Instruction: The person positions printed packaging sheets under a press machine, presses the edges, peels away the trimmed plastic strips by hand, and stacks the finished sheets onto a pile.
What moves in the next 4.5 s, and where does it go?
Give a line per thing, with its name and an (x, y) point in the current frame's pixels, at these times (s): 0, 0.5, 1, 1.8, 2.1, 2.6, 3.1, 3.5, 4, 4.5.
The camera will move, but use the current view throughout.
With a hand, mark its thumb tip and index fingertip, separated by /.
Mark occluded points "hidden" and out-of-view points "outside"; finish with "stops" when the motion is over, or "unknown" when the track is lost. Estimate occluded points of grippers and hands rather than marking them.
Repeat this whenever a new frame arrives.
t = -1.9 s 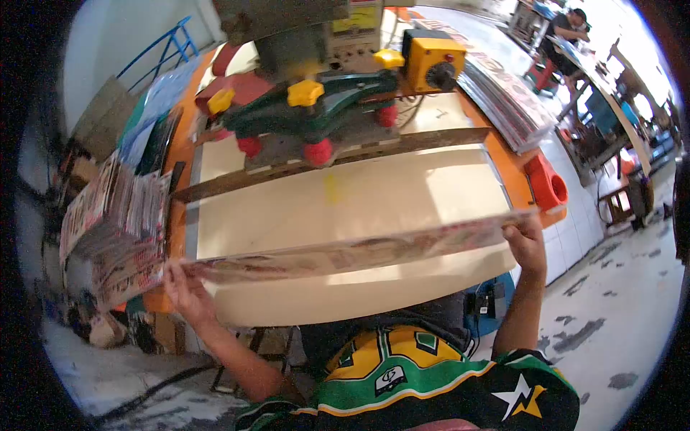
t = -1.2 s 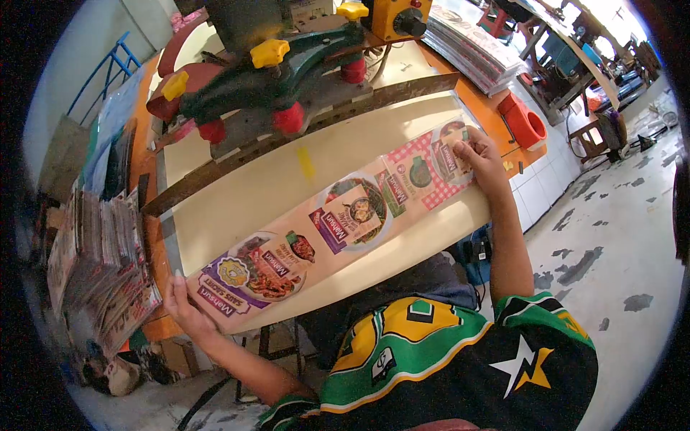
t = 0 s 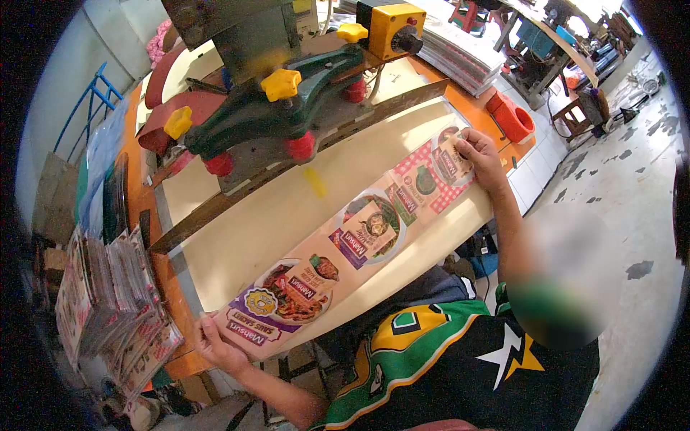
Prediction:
long printed packaging sheet in clear plastic: (345, 239) (345, 237) (346, 246) (344, 244) (341, 243) (336, 242) (334, 243) (334, 244) (327, 268) (331, 267)
left hand: (201, 319)/(215, 319) (194, 316)/(204, 314) (196, 312)/(206, 311) (196, 304)/(207, 305) (184, 295)/(194, 294) (161, 303)/(176, 295) (158, 310)/(169, 302) (169, 308)/(176, 306) (165, 322)/(174, 322) (173, 330)/(183, 328)
right hand: (458, 140)/(452, 144) (457, 138)/(454, 146) (457, 135)/(445, 138) (461, 138)/(450, 138) (467, 136)/(455, 135) (469, 135)/(458, 135) (470, 136)/(458, 136) (467, 135)/(457, 135) (465, 158)/(455, 159) (464, 145)/(457, 147)

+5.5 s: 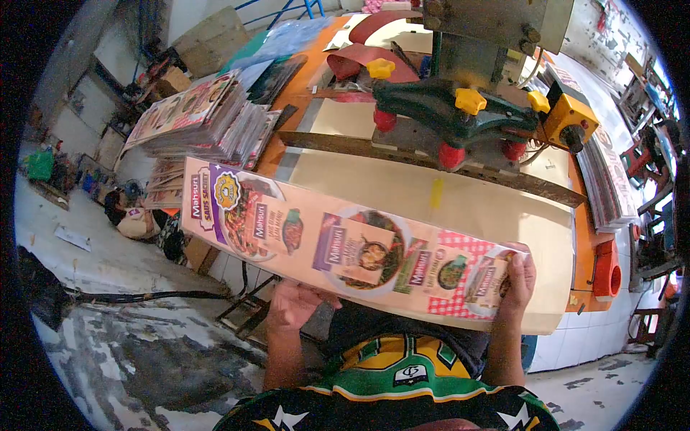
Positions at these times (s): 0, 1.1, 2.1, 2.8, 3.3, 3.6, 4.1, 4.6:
long printed packaging sheet in clear plastic: (343, 248) (185, 105) (186, 105) (186, 103) (186, 103) (186, 101) (189, 99) (195, 92)
left hand: (288, 297)/(315, 266) (147, 124)/(152, 136) (151, 110)/(143, 108) (157, 116)/(147, 108) (156, 112)/(152, 103) (165, 110)/(159, 105) (169, 126)/(155, 123) (216, 187)/(189, 168)
right hand: (515, 256)/(505, 247) (465, 275)/(457, 274) (466, 273)/(457, 274) (465, 274)/(458, 274) (466, 274)/(457, 273) (467, 275)/(457, 274) (528, 308)/(523, 301) (648, 225)/(647, 220)

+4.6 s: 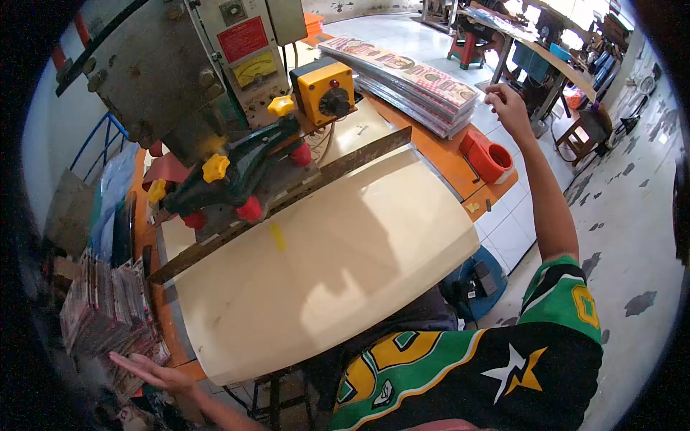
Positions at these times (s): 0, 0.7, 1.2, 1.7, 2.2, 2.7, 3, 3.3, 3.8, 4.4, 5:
long printed packaging sheet in clear plastic: (408, 67) (406, 65) (412, 61) (445, 77) (510, 82) (508, 129) (519, 141) (484, 210) (322, 258) (305, 259) (301, 257)
left hand: (134, 359)/(112, 357) (213, 337)/(193, 324) (211, 339)/(189, 328) (211, 336)/(190, 325) (210, 335)/(199, 322) (272, 339)/(258, 311) (271, 339)/(256, 310) (274, 353)/(249, 300) (184, 333)/(178, 335) (177, 342)/(171, 335) (169, 346)/(167, 341)
right hand: (490, 92)/(486, 88) (472, 87)/(479, 89) (485, 72)/(487, 76) (535, 118)/(528, 114) (613, 143)/(604, 134) (607, 165)/(597, 153) (605, 173)/(595, 164) (594, 178)/(582, 170) (511, 132)/(494, 130) (443, 173)/(434, 163) (440, 176)/(432, 168)

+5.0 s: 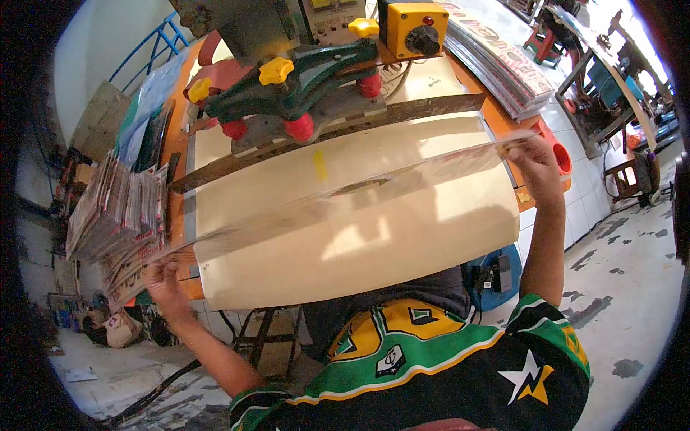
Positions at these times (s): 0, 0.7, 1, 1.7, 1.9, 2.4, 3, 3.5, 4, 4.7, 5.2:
long printed packaging sheet in clear plastic: (340, 194) (340, 190) (338, 198) (334, 218) (333, 220) (333, 226) (339, 227) (334, 218) (343, 213) (331, 172) (338, 174)
left hand: (173, 260)/(173, 254) (171, 254)/(171, 248) (189, 252)/(190, 247) (183, 236)/(186, 232) (182, 235)/(184, 235) (186, 230)/(192, 230) (186, 228)/(196, 227) (177, 236)/(186, 235) (213, 249)/(202, 227) (212, 202)/(212, 194) (213, 203)/(211, 194)
right hand: (508, 153)/(500, 143) (520, 147)/(514, 134) (495, 163)/(485, 157) (479, 131)/(467, 135) (477, 131)/(464, 138) (479, 137)/(468, 145) (476, 147)/(459, 153) (478, 150)/(467, 150) (482, 177)/(483, 179) (460, 138)/(457, 125) (470, 134)/(465, 127)

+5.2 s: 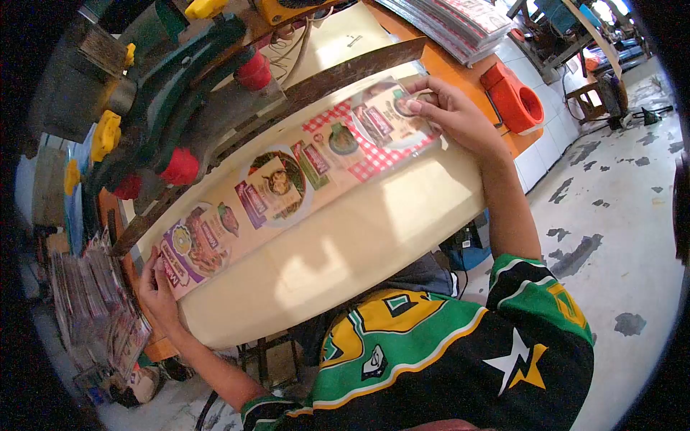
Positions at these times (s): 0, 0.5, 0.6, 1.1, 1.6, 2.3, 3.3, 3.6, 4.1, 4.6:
long printed packaging sheet in clear plastic: (262, 196) (270, 215) (270, 215) (267, 216) (263, 202) (258, 191) (259, 192) (258, 192) (249, 198) (248, 199)
right hand: (412, 104)/(404, 92) (421, 116)/(394, 101) (418, 111)/(397, 106) (408, 105)/(394, 110) (412, 122)/(414, 92) (400, 111)/(389, 95) stops

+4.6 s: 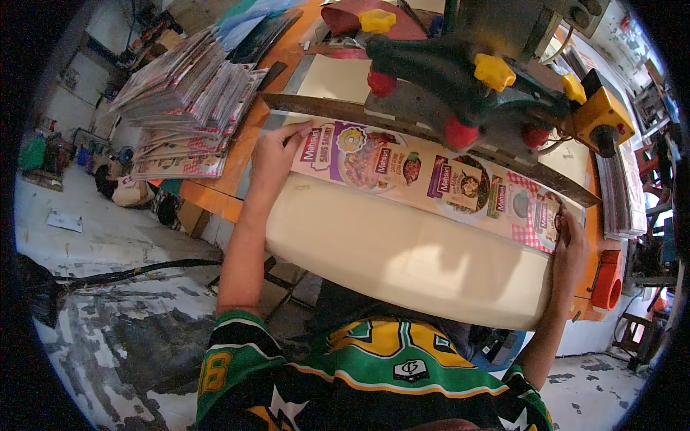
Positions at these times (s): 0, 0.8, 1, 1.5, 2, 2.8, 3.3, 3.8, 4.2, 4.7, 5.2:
long printed packaging sheet in clear plastic: (442, 179) (453, 183) (453, 181) (452, 178) (452, 180) (455, 180) (450, 180) (454, 180) (461, 182) (460, 180) (454, 182)
left hand: (306, 131)/(306, 124) (307, 131)/(309, 122) (308, 131)/(310, 119) (309, 130)/(309, 122) (306, 133)/(311, 122) (315, 133)/(314, 123) (314, 132)/(314, 123) (314, 134)/(313, 125) (305, 162)/(306, 146) (312, 175)/(310, 153) (314, 175)/(311, 152)
right hand: (563, 222)/(565, 209) (562, 228)/(565, 210) (562, 224)/(564, 211) (563, 224)/(566, 210) (561, 224)/(565, 208) (562, 224)/(565, 207) (565, 227)/(567, 209) (565, 221)/(566, 207) (565, 237)/(566, 226) (563, 237)/(566, 222) (565, 235)/(566, 220)

